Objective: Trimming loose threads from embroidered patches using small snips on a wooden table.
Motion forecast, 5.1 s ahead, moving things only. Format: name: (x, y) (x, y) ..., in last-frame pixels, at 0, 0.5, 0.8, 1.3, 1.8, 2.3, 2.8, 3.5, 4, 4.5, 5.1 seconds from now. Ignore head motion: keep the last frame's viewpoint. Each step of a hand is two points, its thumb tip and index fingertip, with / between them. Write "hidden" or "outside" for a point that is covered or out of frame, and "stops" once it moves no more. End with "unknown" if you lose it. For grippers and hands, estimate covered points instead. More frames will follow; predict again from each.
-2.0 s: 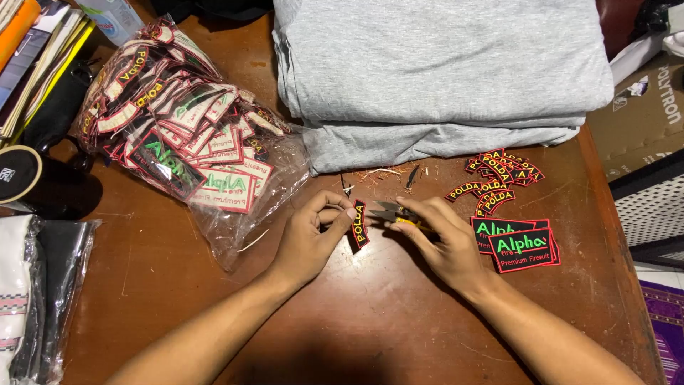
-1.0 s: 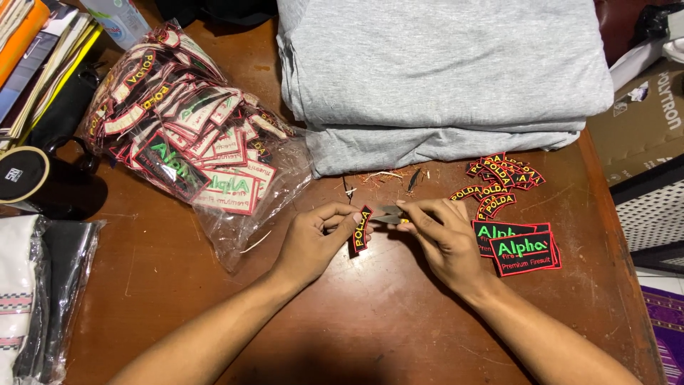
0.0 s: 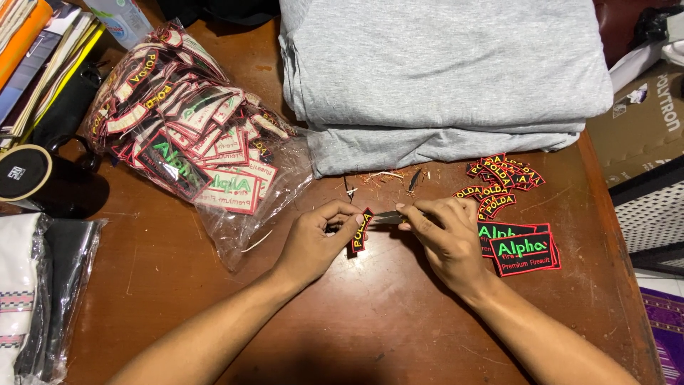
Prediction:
left hand: (362, 217)/(368, 213) (364, 221)/(370, 217) (363, 222)/(371, 218) (365, 222)/(373, 219) (365, 222)/(373, 219) (373, 223)/(383, 206) (373, 233)/(379, 216) (366, 225)/(367, 215) (367, 227)/(369, 218) stops

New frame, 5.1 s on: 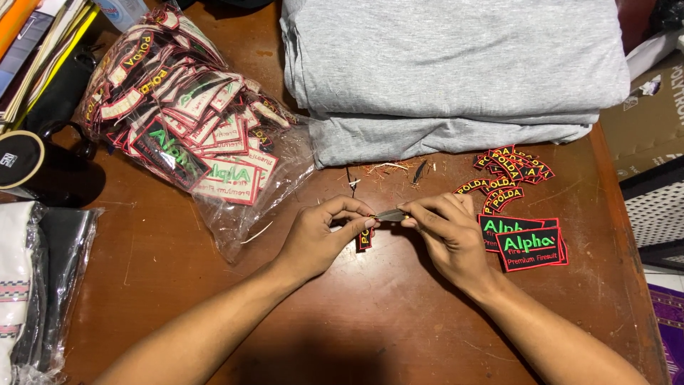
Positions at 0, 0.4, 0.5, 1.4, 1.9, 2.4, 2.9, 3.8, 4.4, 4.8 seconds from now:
small yellow-handled thread snips: (404, 216) (405, 216) (405, 214) (407, 211) (402, 216) (405, 212) (403, 215) (402, 216) (404, 215) (420, 200)
right hand: (406, 221)/(400, 209) (407, 219)/(401, 208) (407, 219)/(401, 208) (408, 217)/(402, 200) (403, 222)/(397, 208) (406, 218)/(402, 203) (405, 222)/(399, 208) (403, 222)/(398, 209) (405, 220)/(399, 210) (417, 204)/(412, 189)

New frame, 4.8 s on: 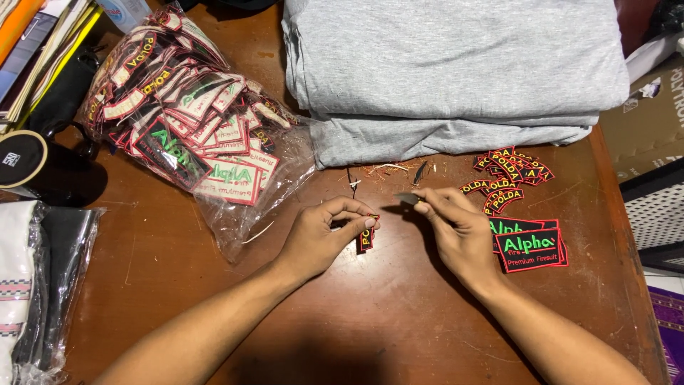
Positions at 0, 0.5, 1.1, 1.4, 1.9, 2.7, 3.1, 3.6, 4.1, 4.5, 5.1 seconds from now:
small yellow-handled thread snips: (420, 201) (411, 207) (402, 215) (401, 217) (404, 213) (404, 214) (403, 215) (405, 216) (402, 215) (403, 216) (408, 211)
left hand: (374, 223)/(374, 213) (369, 213)/(380, 197) (372, 217)/(378, 197) (371, 219)/(373, 193) (367, 216)/(363, 186) (365, 217)/(358, 189) (365, 216)/(356, 186) (364, 212)/(361, 198) (363, 210)/(349, 196) stops
right hand: (417, 205)/(412, 190) (411, 213)/(409, 197) (406, 225)/(403, 207) (405, 226)/(402, 210) (406, 223)/(404, 207) (409, 223)/(405, 208) (410, 217)/(404, 211) (409, 221)/(405, 212) (406, 223)/(401, 211) (406, 222)/(400, 212) (410, 218)/(406, 204)

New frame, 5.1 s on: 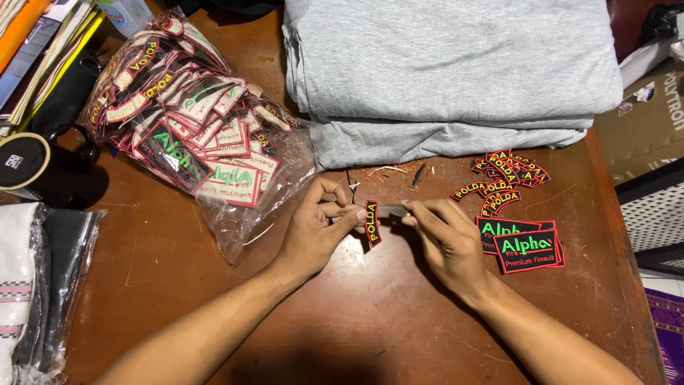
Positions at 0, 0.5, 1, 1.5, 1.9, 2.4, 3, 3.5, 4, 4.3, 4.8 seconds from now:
curved black and red POLDA patch: (372, 224) (372, 223) (373, 224) (373, 225) (368, 220) (368, 217) (370, 210) (371, 213) stops
left hand: (363, 210)/(344, 200) (363, 212)/(345, 199) (363, 213)/(343, 201) (365, 212)/(342, 202) (359, 209)/(364, 204) (373, 227)/(373, 201) (370, 218)/(371, 200) (367, 213)/(372, 196) (367, 218)/(366, 195) (365, 217)/(351, 201) (366, 217)/(356, 199)

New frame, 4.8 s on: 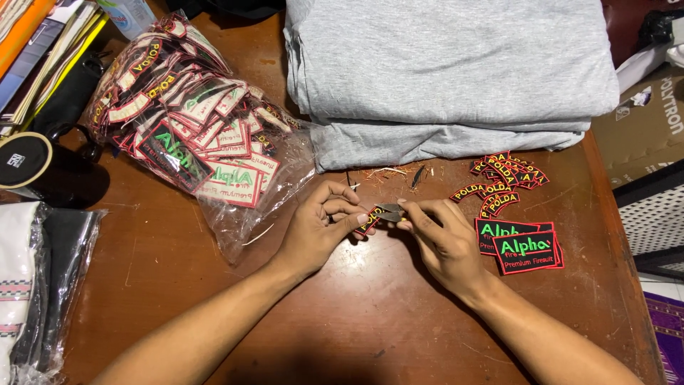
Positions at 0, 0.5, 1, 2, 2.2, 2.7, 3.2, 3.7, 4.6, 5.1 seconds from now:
left hand: (367, 218)/(356, 201) (363, 212)/(358, 198) (365, 215)/(370, 200) stops
right hand: (401, 223)/(400, 205) (408, 219)/(405, 200) (403, 224)/(400, 206) (403, 225)/(399, 214) (405, 225)/(400, 216) (404, 227)/(401, 219) (406, 228)/(401, 221) (405, 229)/(400, 220) (403, 225)/(396, 212) (401, 229)/(394, 217)

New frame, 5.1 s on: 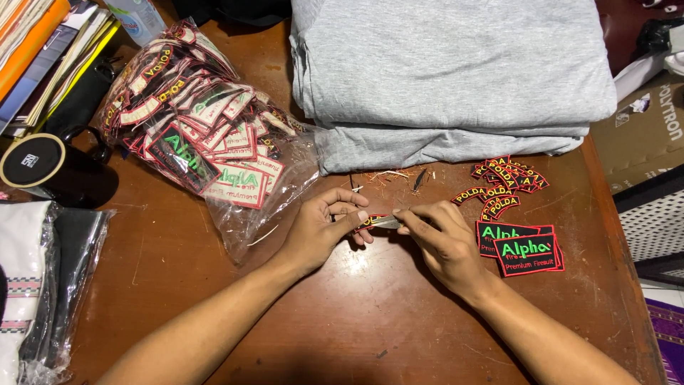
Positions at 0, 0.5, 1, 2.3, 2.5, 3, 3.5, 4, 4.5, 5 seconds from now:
small yellow-handled thread snips: (401, 222) (402, 224) (405, 218) (401, 222) (401, 222) (400, 222) (419, 202) (401, 219) stops
right hand: (402, 229)/(395, 217) (402, 231)/(398, 219) (406, 224)/(400, 212) (402, 227)/(396, 217) (404, 226)/(397, 217) (402, 228)/(396, 218) (419, 208)/(415, 193) (402, 227)/(398, 213) stops

